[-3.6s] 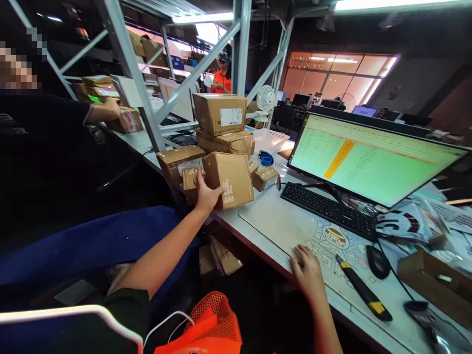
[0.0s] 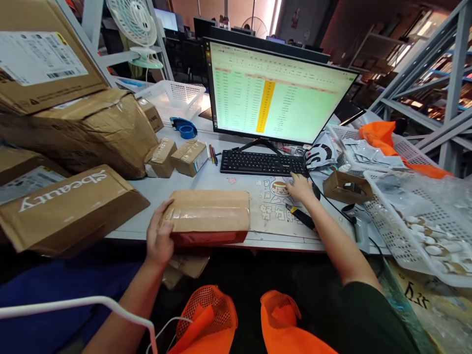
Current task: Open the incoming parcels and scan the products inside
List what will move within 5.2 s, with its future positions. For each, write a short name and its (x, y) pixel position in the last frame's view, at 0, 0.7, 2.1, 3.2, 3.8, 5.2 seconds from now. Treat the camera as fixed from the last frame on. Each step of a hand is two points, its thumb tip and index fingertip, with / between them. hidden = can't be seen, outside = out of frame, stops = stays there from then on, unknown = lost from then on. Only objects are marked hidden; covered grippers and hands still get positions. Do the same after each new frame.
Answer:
small brown cardboard parcel: (208, 217) (236, 206) (228, 204) (189, 199) (212, 198) (252, 219)
black and yellow utility knife: (301, 216) (282, 232) (263, 235) (286, 233) (255, 221) (263, 235)
left hand: (169, 221)/(172, 200) (259, 229)/(255, 218) (235, 229)/(234, 227) (156, 206)/(154, 196) (230, 221)/(219, 211) (243, 247)/(234, 237)
right hand: (288, 183)/(291, 176) (288, 245)/(284, 228) (272, 245)/(265, 228) (288, 239)/(285, 226) (259, 230)/(255, 216) (271, 242)/(264, 228)

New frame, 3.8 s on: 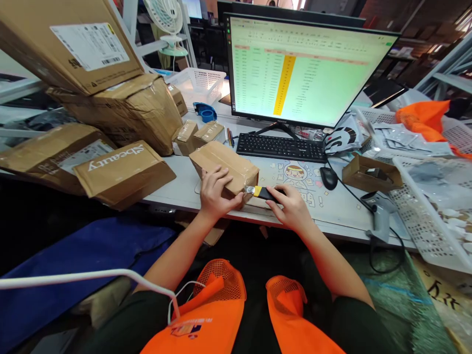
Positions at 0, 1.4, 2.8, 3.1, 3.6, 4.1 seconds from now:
small brown cardboard parcel: (225, 169) (261, 190) (261, 189) (268, 183) (265, 181) (263, 175)
black and yellow utility knife: (264, 194) (268, 202) (321, 175) (309, 190) (322, 196) (322, 196)
left hand: (240, 192)/(232, 181) (251, 215)/(243, 202) (249, 216)/(241, 201) (254, 181)/(255, 171) (267, 168)/(281, 152) (263, 148)/(271, 147)
right hand: (267, 202)/(264, 190) (276, 209)/(271, 197) (327, 174)/(325, 169) (309, 184)/(309, 182) (290, 175)/(292, 163) (293, 178)/(291, 167)

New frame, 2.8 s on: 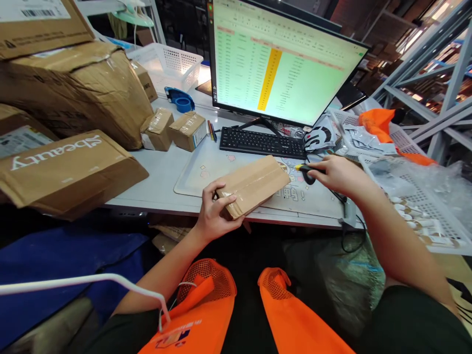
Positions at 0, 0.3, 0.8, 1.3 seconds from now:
small brown cardboard parcel: (252, 187) (259, 181) (254, 179) (252, 173)
black and yellow utility knife: (307, 172) (294, 185) (306, 191) (306, 191)
left hand: (241, 215)/(234, 201) (246, 180)/(245, 169) (256, 166)/(269, 149) (252, 145)/(259, 144)
right hand: (311, 171)/(309, 166) (294, 181)/(292, 178) (279, 172)/(279, 160) (282, 175)/(279, 164)

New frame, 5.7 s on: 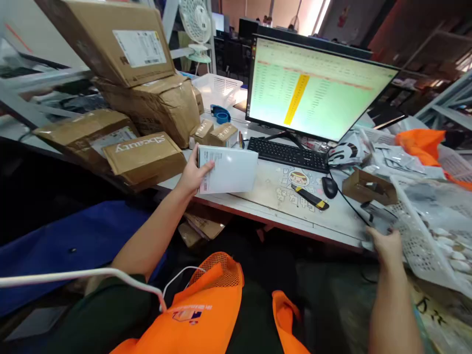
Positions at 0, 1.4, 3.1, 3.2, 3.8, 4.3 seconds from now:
grey handheld barcode scanner: (378, 222) (364, 222) stops
light blue product box: (227, 170) (213, 170) hidden (211, 172) stops
left hand: (217, 162)/(202, 144) (221, 189)/(189, 182) unknown
right hand: (363, 223)/(379, 224) (304, 165)/(309, 161) (294, 157)/(296, 156) (292, 153)/(296, 151) (297, 165)/(303, 164) (299, 166)/(303, 164)

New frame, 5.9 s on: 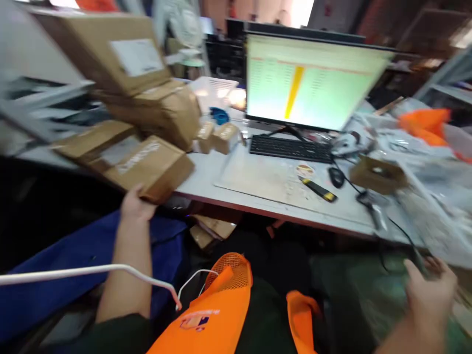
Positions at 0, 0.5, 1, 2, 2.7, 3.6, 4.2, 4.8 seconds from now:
brown cardboard parcel with 'beauty' print: (150, 169) (192, 174) (251, 196) hidden (227, 173) (232, 166) (232, 167) (201, 167)
grey handheld barcode scanner: (375, 207) (360, 202) (338, 194) (366, 204) stops
black and yellow utility knife: (319, 190) (319, 190) (319, 190) (319, 190) (313, 188) (272, 188) (291, 174) (300, 193)
left hand: (144, 176)/(163, 179) (190, 206)/(166, 192) (219, 207)/(233, 213) unknown

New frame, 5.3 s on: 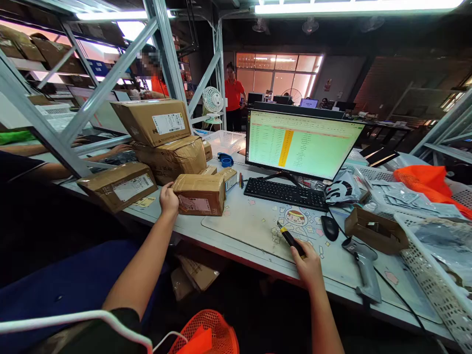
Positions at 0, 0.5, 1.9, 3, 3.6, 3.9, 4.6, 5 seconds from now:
brown cardboard parcel with 'beauty' print: (199, 194) (206, 192) (227, 211) (254, 220) (255, 224) (257, 227) (254, 222) (253, 216)
black and yellow utility knife: (291, 241) (290, 241) (266, 233) (213, 204) (280, 228) (279, 223) stops
left hand: (173, 186)/(174, 184) (186, 179)/(186, 176) (213, 216)/(222, 204) (251, 230)/(248, 216) (263, 213)/(272, 198) (264, 215)/(278, 204) unknown
right hand: (293, 247)/(292, 240) (291, 246)/(290, 239) (286, 244)/(287, 234) (270, 225)/(273, 222) (306, 232)/(311, 233) (285, 222)/(287, 214) (276, 245)/(274, 244) (297, 232)/(289, 237)

